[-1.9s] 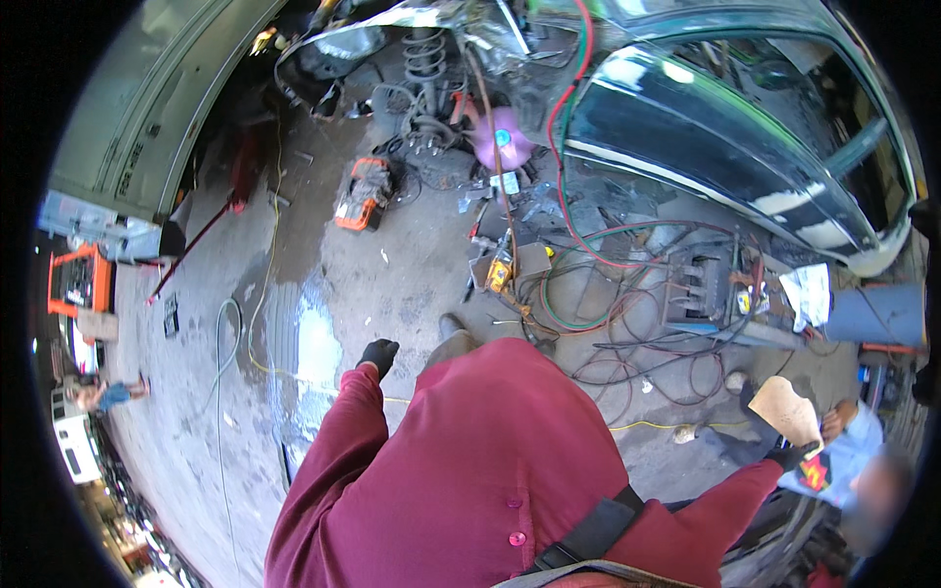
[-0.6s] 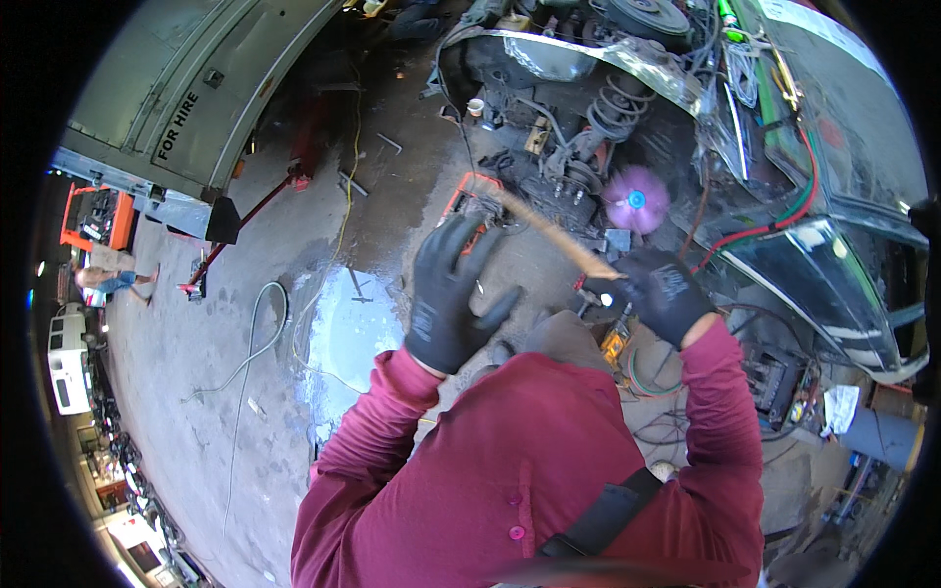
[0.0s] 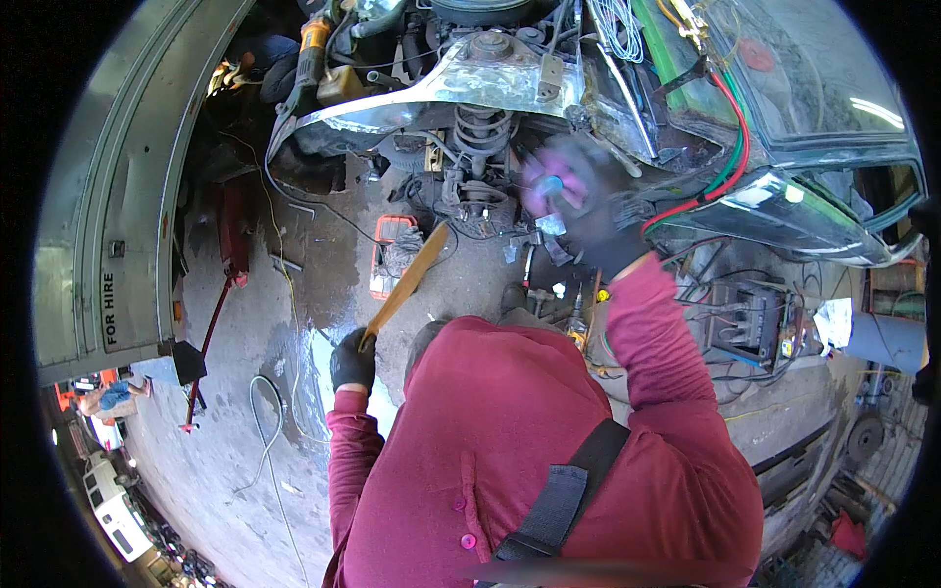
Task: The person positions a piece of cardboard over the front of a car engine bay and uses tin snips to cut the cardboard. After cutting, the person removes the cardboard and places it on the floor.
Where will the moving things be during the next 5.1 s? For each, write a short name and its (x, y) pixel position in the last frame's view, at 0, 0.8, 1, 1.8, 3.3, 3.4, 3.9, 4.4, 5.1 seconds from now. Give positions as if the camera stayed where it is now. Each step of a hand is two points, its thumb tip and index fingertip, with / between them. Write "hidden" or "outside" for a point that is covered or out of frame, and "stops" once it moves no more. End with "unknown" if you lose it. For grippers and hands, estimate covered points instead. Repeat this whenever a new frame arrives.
tapered brown cardboard template: (409, 279) (372, 317) (368, 301) (393, 251) (408, 277) (406, 277) (413, 283) (411, 276) (405, 275)
welding clamp with brown cable: (581, 122) (577, 180) (579, 187) (757, 331) hidden hidden hidden hidden hidden
left hand: (376, 340)/(372, 335) (348, 364)/(344, 365) (343, 347)/(342, 346) (345, 280)/(346, 277) (395, 327)/(391, 327) (396, 326)/(392, 327) (389, 330)/(387, 327) (386, 323)/(384, 320) (380, 324)/(377, 321)
right hand: (545, 201)/(551, 165) (592, 182)/(584, 163) (598, 212)/(590, 192) (745, 335)/(764, 335) (630, 122)/(640, 124) (624, 110)/(634, 114) (621, 138)/(640, 127) (655, 156)/(671, 144) (621, 107)/(629, 92)

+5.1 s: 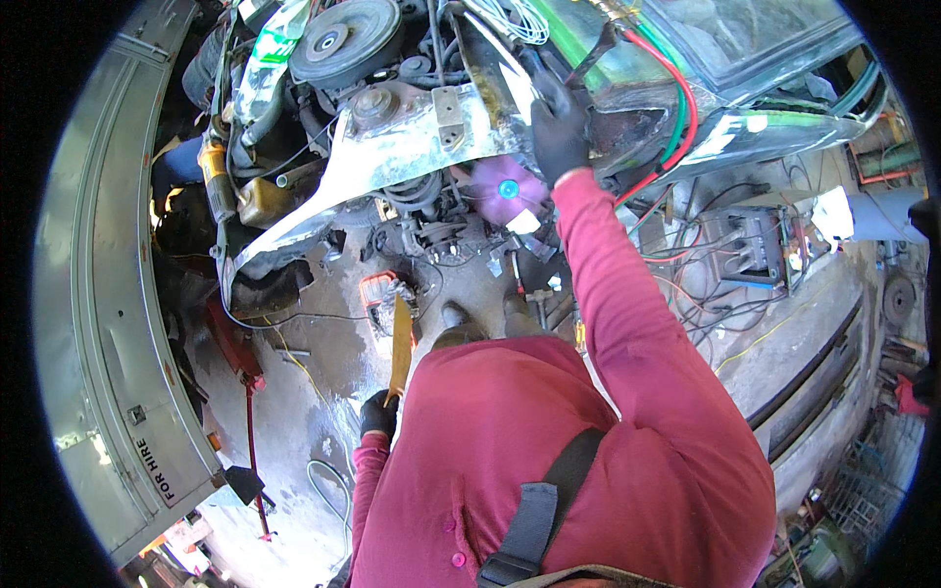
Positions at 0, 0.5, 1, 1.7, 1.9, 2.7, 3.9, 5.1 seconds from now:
tapered brown cardboard template: (400, 343) (412, 306) (433, 280) (565, 127) (561, 124) (556, 120) (556, 128) (514, 133)
left hand: (396, 398)/(393, 394) (380, 364)/(380, 359) (349, 310)/(354, 295) (494, 132)/(480, 119) (490, 127)/(479, 112) (489, 128)/(476, 112) (489, 131)/(479, 111) (358, 172)/(356, 159)
right hand: (537, 108)/(539, 85) (489, 231)/(480, 194) (516, 265)/(520, 228) (636, 129)/(647, 124) (635, 125)/(643, 124) (633, 126)/(636, 135) (606, 124)/(607, 104) (617, 120)/(623, 104)

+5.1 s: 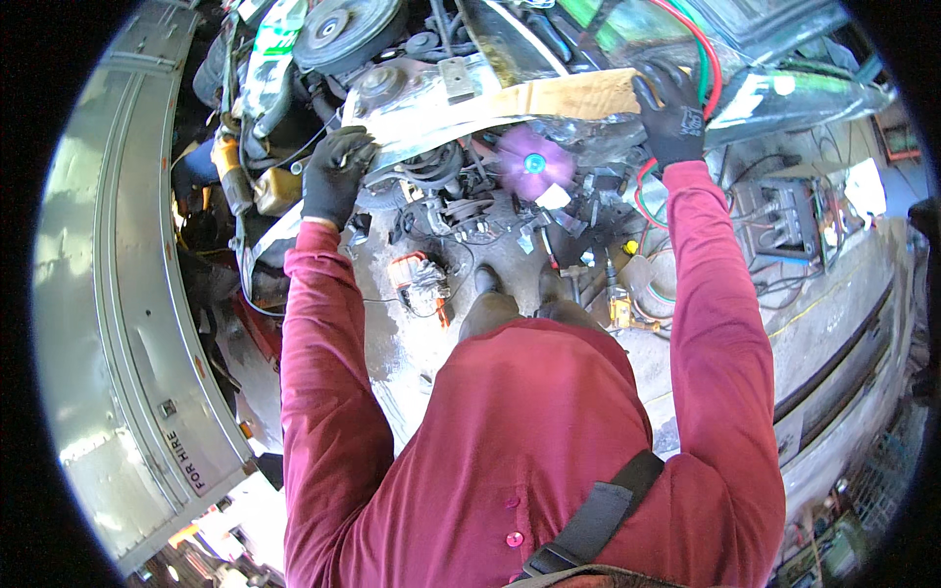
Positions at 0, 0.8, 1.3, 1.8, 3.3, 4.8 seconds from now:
tapered brown cardboard template: (529, 100) (525, 104) (526, 101) (539, 95) (543, 91) (549, 87)
left hand: (370, 152)/(367, 139) (372, 159)/(372, 149) (370, 160)/(371, 147) (400, 140)/(397, 127) (379, 144)/(376, 139) (371, 139)/(367, 136)
right hand: (638, 82)/(642, 65) (641, 84)/(646, 62) (639, 83)/(645, 61) (638, 77)/(638, 59) (612, 105)/(629, 63) (621, 110)/(621, 62)

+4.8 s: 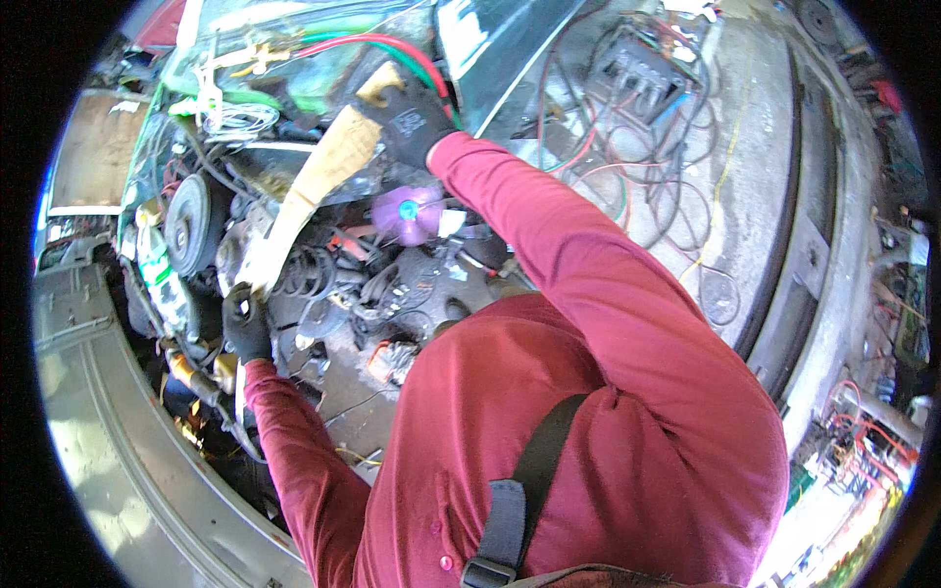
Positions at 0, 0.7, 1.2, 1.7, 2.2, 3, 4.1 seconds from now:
tapered brown cardboard template: (326, 166) (319, 178) stops
left hand: (254, 296)/(250, 296) (259, 296)/(251, 289) (261, 312)/(251, 299) (262, 312)/(256, 309) (262, 320)/(255, 310) (256, 322)/(251, 314) (253, 318)/(248, 311)
right hand: (386, 133)/(352, 103) (392, 123)/(362, 95) (398, 114)/(361, 88) (399, 113)/(362, 88) (394, 112)/(362, 87) (374, 91)/(359, 89) (376, 89)/(358, 88)

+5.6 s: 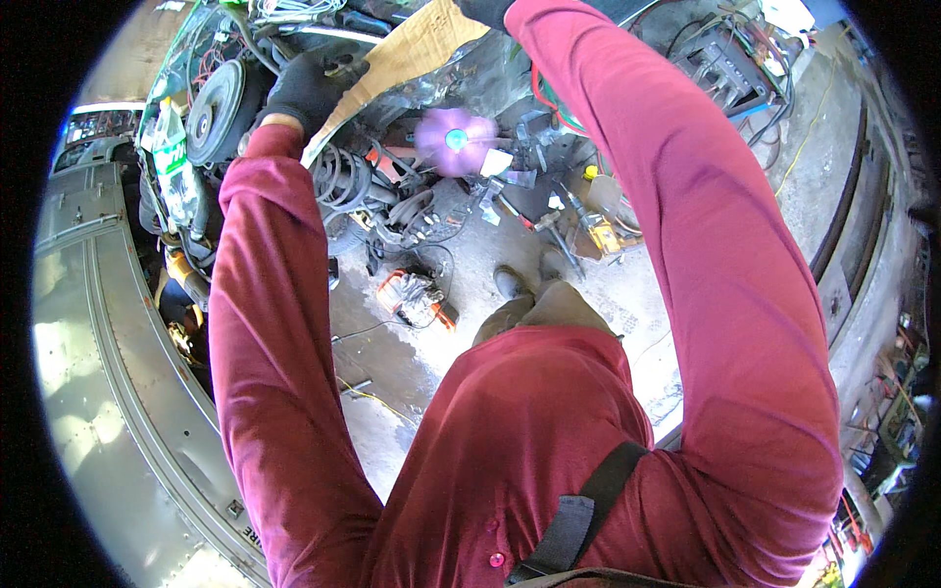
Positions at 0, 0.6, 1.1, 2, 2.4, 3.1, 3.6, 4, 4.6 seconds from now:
tapered brown cardboard template: (393, 62) (405, 48) (401, 43) (404, 39) (404, 37) (406, 36) (388, 47) (383, 52) (381, 55)
left hand: (360, 68)/(353, 53) (361, 72)/(353, 70) (358, 59)/(344, 68) (386, 34)/(380, 40) (387, 36)/(382, 37) (389, 34)/(385, 34) (388, 38)/(385, 29) (376, 44)/(377, 29) (372, 50)/(361, 45)
right hand: outside (492, 59)/(488, 38) (556, 328)/(563, 319) (555, 336)/(561, 329) (554, 328)/(560, 322) (519, 332)/(531, 331) stops

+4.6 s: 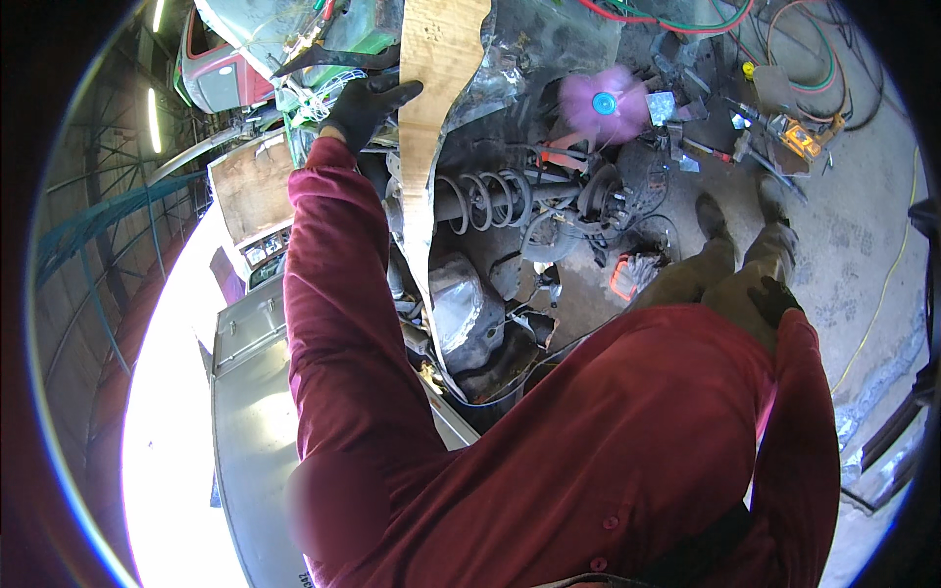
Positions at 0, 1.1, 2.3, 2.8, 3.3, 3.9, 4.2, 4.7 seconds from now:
left hand: (418, 89)/(413, 89) (419, 86)/(417, 88) (421, 87)/(418, 85) (420, 89)/(415, 86) (424, 86)/(421, 86) (427, 90)/(424, 95) (428, 89)/(426, 90) (436, 94)/(432, 93)
right hand: (749, 290)/(767, 278) (748, 289)/(765, 278) (748, 289)/(765, 276) (744, 283)/(758, 268) (564, 120)/(554, 101) (496, 66)/(496, 67) (497, 67)/(503, 65) (503, 68)/(509, 69)

